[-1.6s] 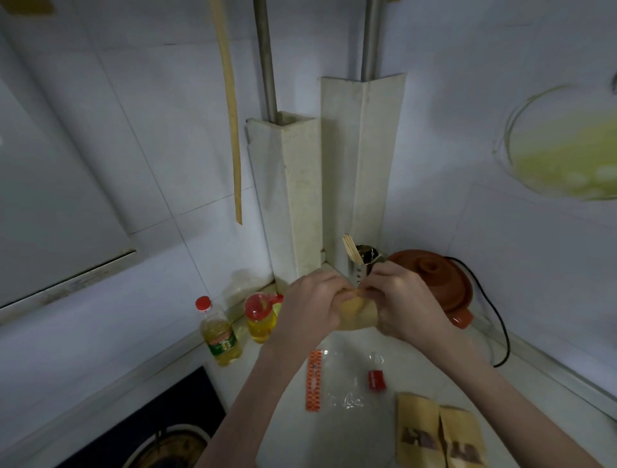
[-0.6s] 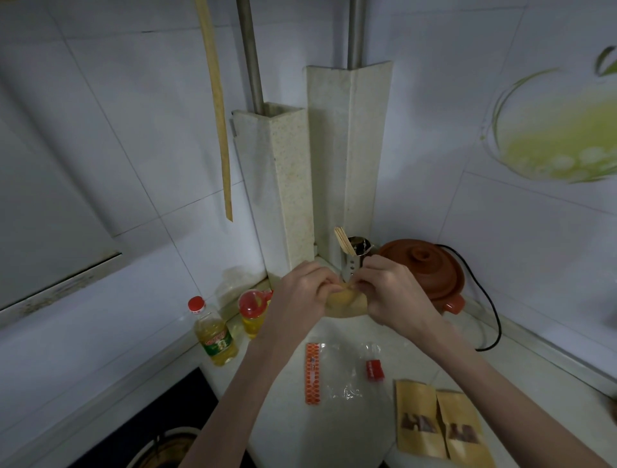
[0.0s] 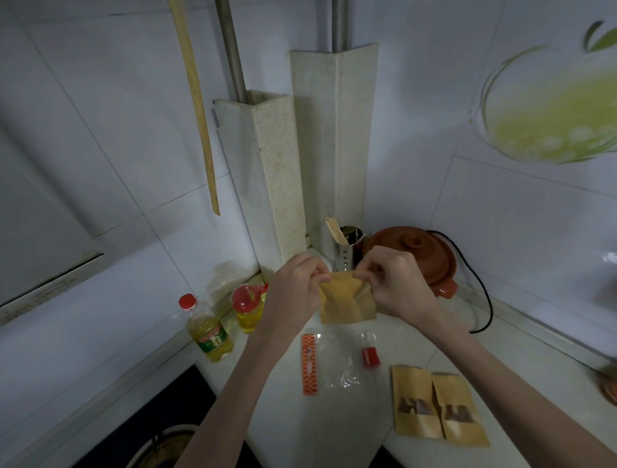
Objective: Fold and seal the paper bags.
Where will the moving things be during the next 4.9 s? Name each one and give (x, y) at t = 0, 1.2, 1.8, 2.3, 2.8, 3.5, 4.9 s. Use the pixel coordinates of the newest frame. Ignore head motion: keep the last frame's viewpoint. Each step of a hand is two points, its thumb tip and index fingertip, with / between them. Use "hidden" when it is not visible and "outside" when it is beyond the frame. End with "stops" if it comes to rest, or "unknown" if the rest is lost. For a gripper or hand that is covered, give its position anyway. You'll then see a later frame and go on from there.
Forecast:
brown paper bag: (345, 297) (416, 372) (501, 423) (521, 419) stops
brown paper bag: (459, 409) (459, 409) (459, 409) (459, 409) (460, 409) (463, 358) (430, 292)
left hand: (324, 273)/(324, 276) (395, 360)/(396, 354) (412, 415)/(420, 407) (406, 427)/(416, 418) (407, 439)/(417, 425) (438, 347)/(437, 325) (413, 252)/(420, 254)
right hand: (360, 274)/(360, 276) (432, 370)/(425, 373) (537, 450)/(526, 438) (519, 466)/(510, 466) (462, 378)/(452, 369) (470, 350)/(472, 346) (455, 258)/(454, 260)

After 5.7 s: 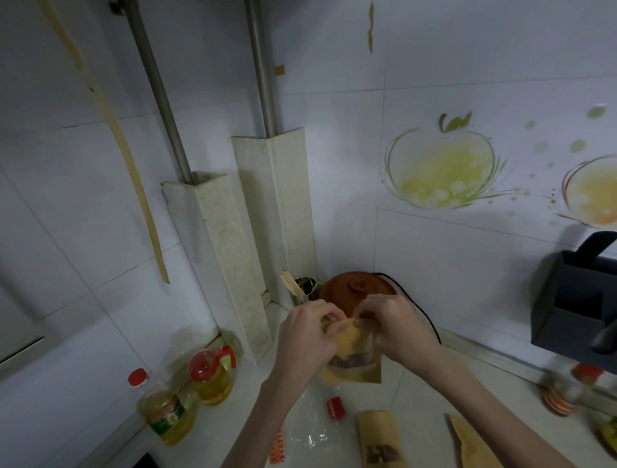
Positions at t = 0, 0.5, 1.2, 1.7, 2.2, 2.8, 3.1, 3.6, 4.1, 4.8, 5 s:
brown paper bag: (353, 351) (361, 363) (377, 375) (389, 415) outside (513, 458) stops
brown paper bag: (381, 443) (381, 443) (381, 443) (381, 443) (381, 443) (381, 443) (381, 443) (386, 446) (388, 446) (379, 386) (384, 356)
left hand: (348, 320)/(347, 321) (351, 336)/(352, 338) (359, 352)/(358, 357) (362, 392)/(365, 393) (407, 463)/(411, 460) (387, 454)/(397, 452) (376, 446)/(368, 438) (367, 454)/(354, 445) (396, 456)/(370, 452) (365, 378)/(361, 374) (373, 352)/(370, 354)
right hand: (360, 322)/(355, 324) (380, 341)/(368, 340) (408, 359)/(391, 356) (393, 415)/(394, 405) outside outside outside (409, 446)/(398, 439) (405, 441)/(394, 436) (383, 377)/(383, 375) (386, 350)/(384, 341)

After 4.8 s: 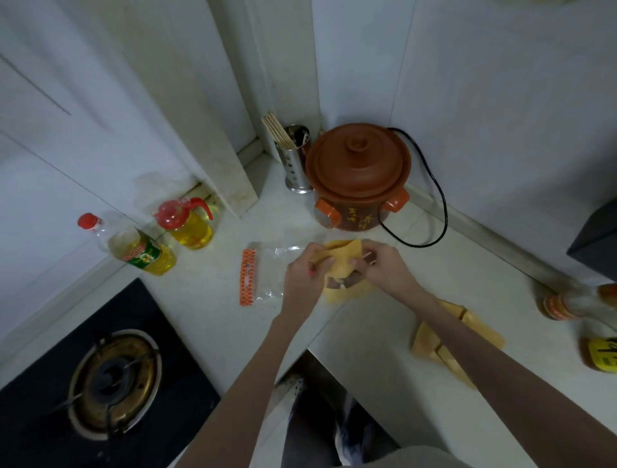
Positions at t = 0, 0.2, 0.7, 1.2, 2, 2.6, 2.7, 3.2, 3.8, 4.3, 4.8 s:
brown paper bag: (344, 270) (348, 244) (381, 218) (401, 223) (411, 235) (402, 242) (402, 243) (398, 262) (386, 332) (419, 321) (405, 325)
left hand: (330, 260)/(327, 255) (338, 239)/(332, 241) (382, 179)/(382, 174) (396, 183)/(398, 183) (411, 194)/(412, 197) (387, 212)/(388, 211) (387, 216)/(388, 217) (361, 240)/(375, 238) (359, 310)/(358, 300) (336, 349)/(344, 338) (325, 345)/(330, 339)
right hand: (351, 261)/(353, 259) (355, 239)/(354, 228) (410, 199)/(395, 191) (435, 210)/(419, 192) (441, 209)/(440, 206) (446, 208)/(430, 215) (447, 211)/(432, 220) (411, 226)/(421, 232) (397, 348)/(397, 326) (431, 339)/(442, 323) (449, 412)/(438, 398)

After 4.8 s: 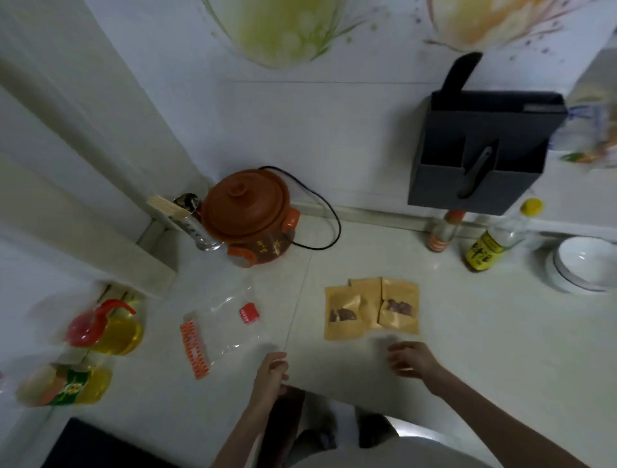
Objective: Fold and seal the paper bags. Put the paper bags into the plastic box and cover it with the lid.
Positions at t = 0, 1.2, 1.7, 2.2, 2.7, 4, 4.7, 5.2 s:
left hand: (285, 366)/(287, 359) outside outside outside outside outside outside outside
right hand: (400, 360)/(389, 354) outside outside outside outside unknown

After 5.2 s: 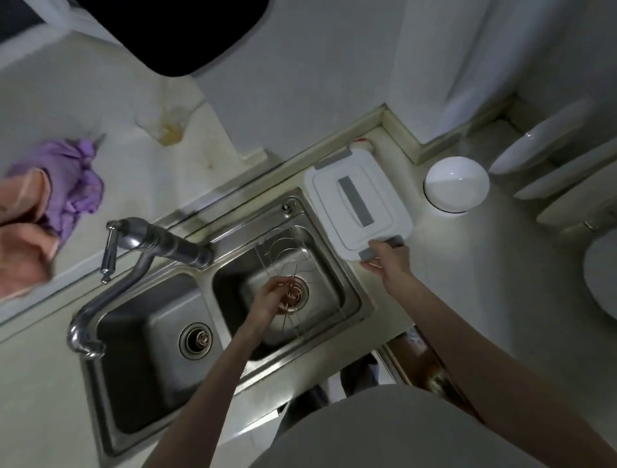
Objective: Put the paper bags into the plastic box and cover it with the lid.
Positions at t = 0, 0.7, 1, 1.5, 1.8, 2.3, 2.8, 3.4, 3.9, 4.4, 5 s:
white lid with gray handle: (357, 202) (225, 355) outside outside outside outside outside outside outside outside outside
clear plastic box with gray latches: (355, 210) (242, 369) outside outside outside outside outside outside outside outside outside
left hand: (287, 289)/(290, 284) (145, 397)/(175, 388) outside outside outside outside outside outside outside outside outside
right hand: (367, 243)/(372, 244) (279, 347)/(270, 332) (151, 458)/(145, 434) outside outside outside outside outside outside outside outside

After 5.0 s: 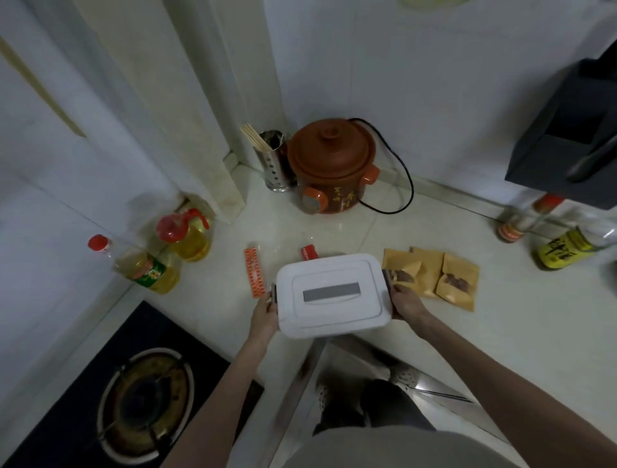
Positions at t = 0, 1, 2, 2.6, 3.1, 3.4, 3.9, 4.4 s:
brown paper bag: (457, 281) (457, 281) (457, 281) (457, 281) (459, 279) (457, 279) (471, 271) (555, 263)
brown paper bag: (402, 269) (402, 269) (402, 269) (402, 269) (403, 272) (402, 272) (423, 266) (474, 254)
white lid with gray handle: (332, 293) (337, 268) (534, 368) stops
clear plastic box with gray latches: (333, 303) (328, 281) stops
left hand: (283, 297)/(282, 293) (283, 270)/(286, 257) (495, 353)/(501, 349) (442, 294)/(443, 290) (415, 278)/(381, 258) (413, 278)/(375, 250) (430, 265)/(420, 255) (487, 249)/(467, 236)
right hand: (392, 293)/(382, 293) (390, 277)/(387, 280) outside/(613, 416) (537, 322)/(521, 321) (459, 279)/(480, 285) (450, 280)/(477, 287) (471, 276)/(481, 273) (559, 268)/(564, 254)

